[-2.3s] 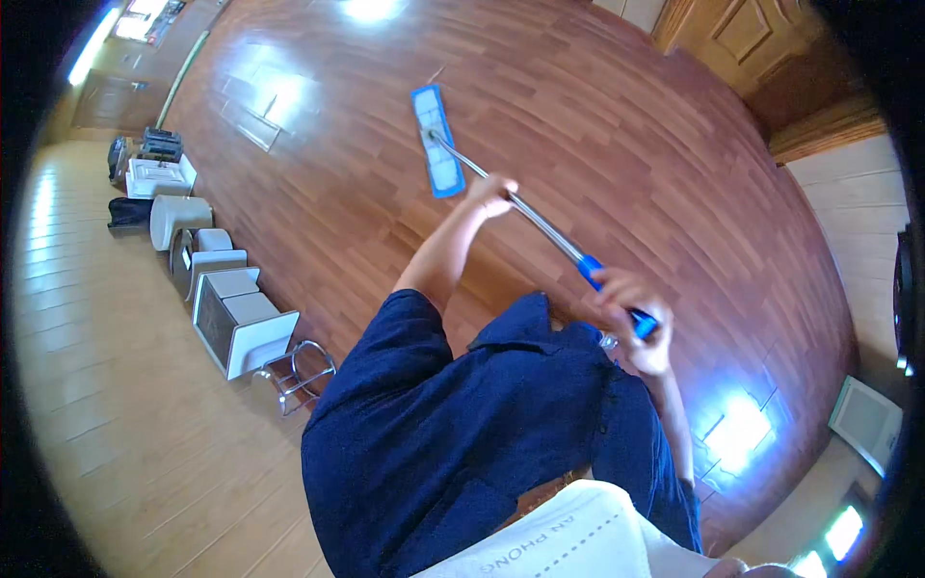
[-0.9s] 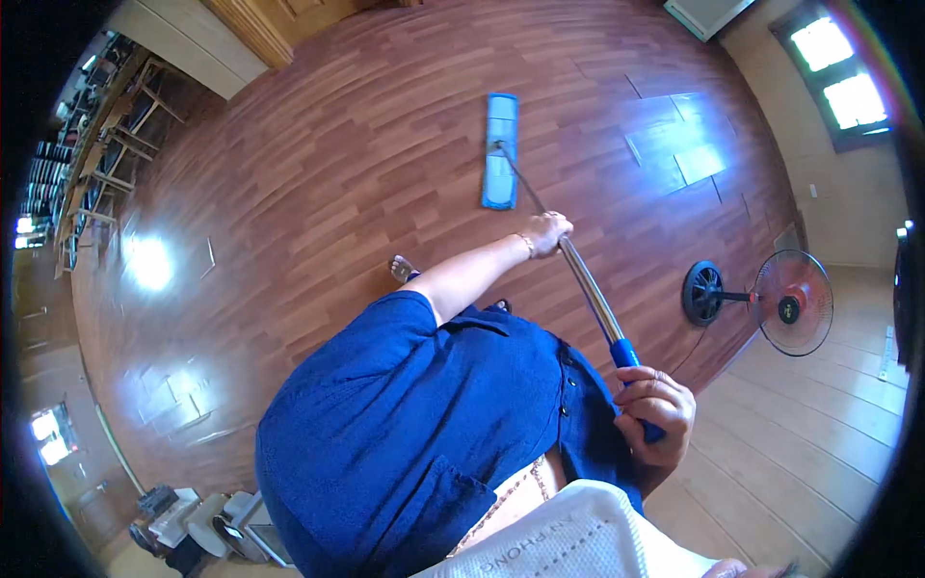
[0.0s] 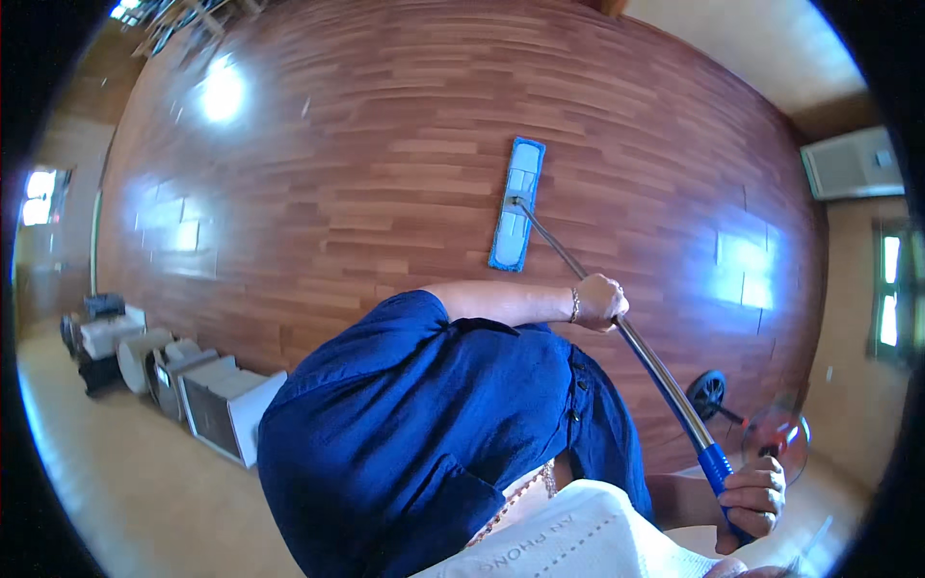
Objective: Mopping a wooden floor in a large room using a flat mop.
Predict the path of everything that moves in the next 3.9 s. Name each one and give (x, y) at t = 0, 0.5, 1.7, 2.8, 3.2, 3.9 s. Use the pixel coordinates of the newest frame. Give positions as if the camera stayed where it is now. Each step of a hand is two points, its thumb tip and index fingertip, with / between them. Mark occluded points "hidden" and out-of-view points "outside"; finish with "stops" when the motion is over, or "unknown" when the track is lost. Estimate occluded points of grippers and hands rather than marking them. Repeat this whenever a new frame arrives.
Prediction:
blue flat mop: (517, 204) (375, 207) (308, 300) (545, 282) (468, 323) (328, 386)
left hand: (614, 323)/(609, 315) (503, 242)/(495, 242) (408, 298)/(400, 303) (617, 382)/(618, 378) (614, 372)/(612, 365) (442, 328)/(436, 329)
right hand: (714, 557)/(733, 514) (671, 377)/(666, 361) (518, 377)/(527, 375) outside (739, 562)/(748, 533) (579, 452)/(574, 438)

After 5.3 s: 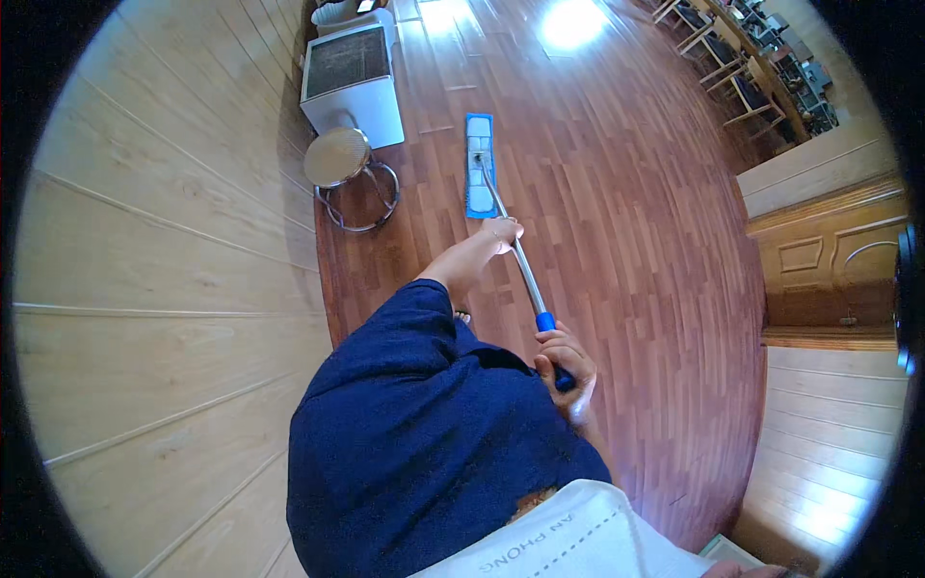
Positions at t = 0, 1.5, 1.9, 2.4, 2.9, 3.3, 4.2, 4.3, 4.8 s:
blue flat mop: (480, 163) (524, 230) (594, 268) (633, 438) (552, 551) (529, 564) (650, 489) (657, 469) (659, 436)
left hand: (506, 246)/(512, 241) (454, 397)/(432, 373) (339, 283)/(332, 244) (524, 335)/(548, 312) (581, 473)/(597, 467) (582, 490)/(596, 488) (573, 524)/(596, 508) (556, 524)/(590, 509) (573, 512)/(610, 494)
right hand: (537, 356)/(542, 361) (456, 267)/(476, 271) (455, 245)/(471, 258) (558, 337)/(557, 351) (539, 464)/(527, 471) (533, 484)/(519, 488) (583, 405)/(589, 409) (583, 394)/(590, 392) (586, 371)/(591, 377)

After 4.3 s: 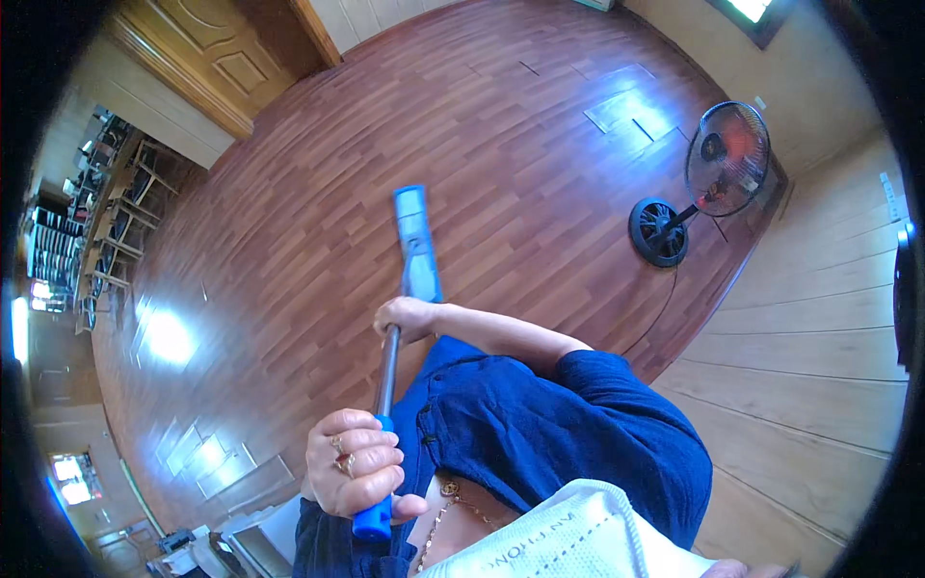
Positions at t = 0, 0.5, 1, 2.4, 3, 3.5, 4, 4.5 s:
blue flat mop: (416, 244) (376, 266) (498, 192) (410, 193) (344, 391) (344, 269) (433, 147) (527, 123)
left hand: (434, 502)/(398, 475) (429, 461)/(384, 437) (424, 385)/(404, 352) (471, 388)/(446, 375) (568, 521)/(534, 528) (501, 440)/(456, 451) (487, 286)/(467, 276) (489, 237)/(482, 224)
right hand: (397, 340)/(392, 334) (375, 348)/(378, 338) (451, 273)/(453, 268) (409, 305)/(403, 304) (419, 458)/(410, 456) (383, 369)/(377, 364) (423, 240)/(419, 233) (491, 195)/(496, 191)

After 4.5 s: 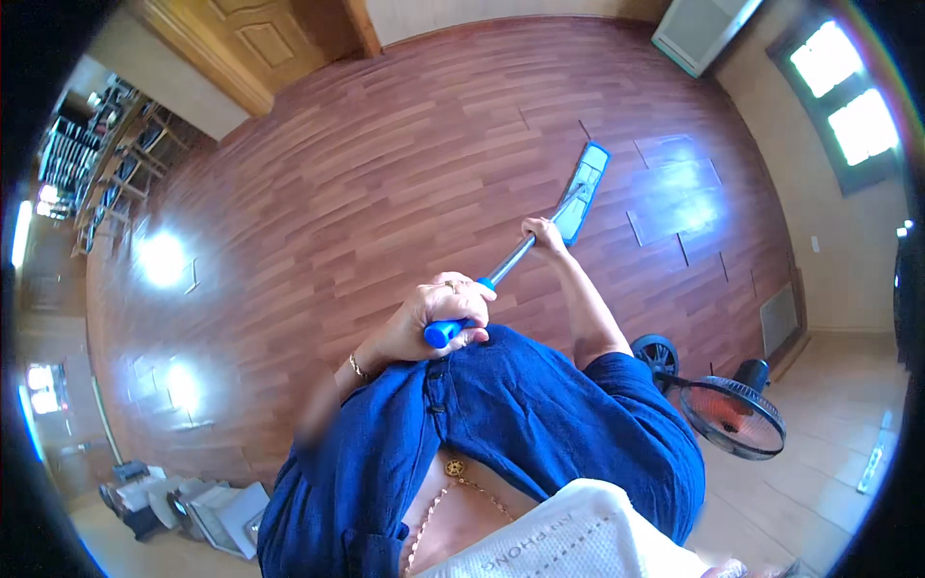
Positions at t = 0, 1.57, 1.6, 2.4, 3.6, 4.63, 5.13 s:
blue flat mop: (581, 192) (377, 175) (365, 186) (303, 316) (511, 99) (398, 111) (368, 84)
left hand: (484, 336)/(479, 324) (405, 355)/(377, 355) (402, 374)/(368, 370) (463, 513)/(459, 498) (429, 228)/(424, 209) (347, 306)/(328, 303) (332, 214)/(309, 206)
right hand: (525, 240)/(531, 238) (391, 264)/(381, 252) (384, 279)/(373, 267) (376, 400)/(374, 395) (462, 173)/(476, 174) (393, 240)/(394, 234) (371, 194)/(376, 191)

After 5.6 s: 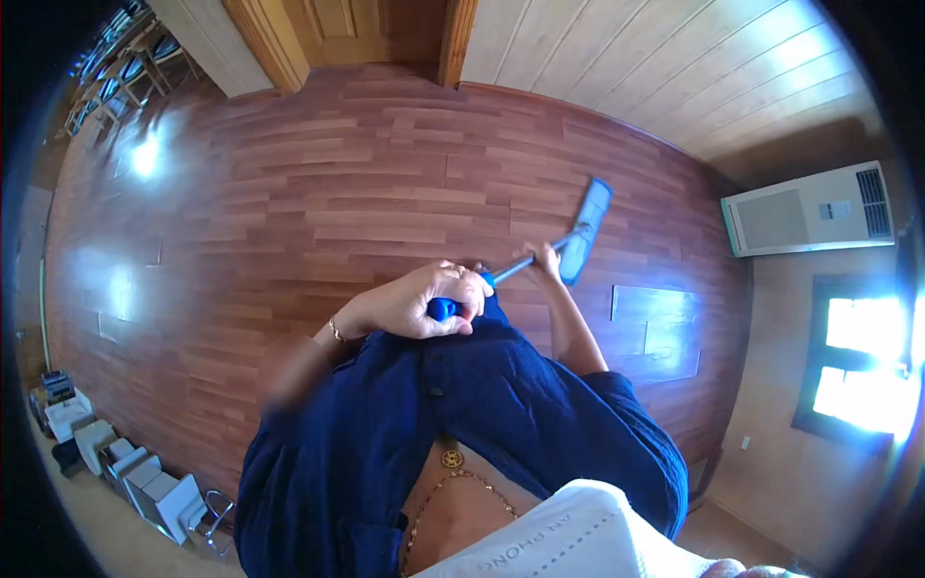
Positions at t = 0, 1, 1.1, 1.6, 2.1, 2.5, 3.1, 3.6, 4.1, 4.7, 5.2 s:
blue flat mop: (584, 230) (602, 158) (580, 147) (407, 156) (337, 319) (342, 234) (368, 104) (429, 107) (537, 132) (519, 159) (371, 183)
left hand: (473, 334)/(472, 322) (530, 233)/(528, 225) (505, 238)/(502, 229) (487, 429)/(467, 414) (614, 531)/(576, 536) (525, 494)/(484, 487) (425, 230)/(408, 222) (472, 229)/(450, 225) (522, 238)/(499, 229) (526, 276)/(480, 279) (553, 249)/(526, 233)
right hand: (522, 257)/(534, 261) (540, 199)/(548, 203) (509, 203)/(518, 203) (389, 282)/(387, 280) (400, 414)/(396, 405) (369, 342)/(365, 339) (355, 188)/(355, 176) (404, 185)/(409, 178) (503, 194)/(501, 184) (472, 217)/(464, 208) (460, 158)/(429, 129)

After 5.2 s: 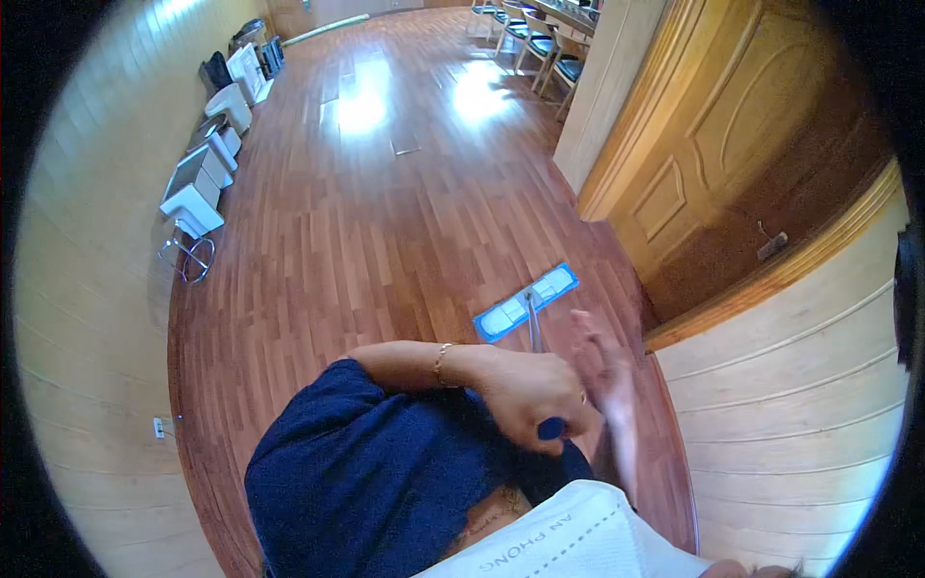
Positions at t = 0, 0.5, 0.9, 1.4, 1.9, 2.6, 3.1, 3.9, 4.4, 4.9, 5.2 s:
blue flat mop: (528, 301) (553, 240) (536, 236) (494, 310) (469, 301) (475, 286) (505, 233) (474, 138) (413, 133) (438, 142) (512, 167)
left hand: (550, 454)/(551, 429) (568, 318)/(556, 306) (562, 317)/(549, 307) (598, 448)/(591, 422) (576, 412)/(576, 396) (563, 431)/(562, 413) (574, 342)/(568, 330) (517, 217)/(521, 215) (458, 212)/(459, 202) (463, 228)/(460, 224) (509, 267)/(503, 260)
right hand: (582, 355)/(591, 321) outside/(753, 546) outside outside/(724, 573) (544, 490)/(579, 458) (590, 544)/(589, 523) (585, 366)/(596, 371) (519, 213)/(522, 198) (476, 184)/(480, 183) (471, 205)/(471, 200) (464, 262)/(469, 257)

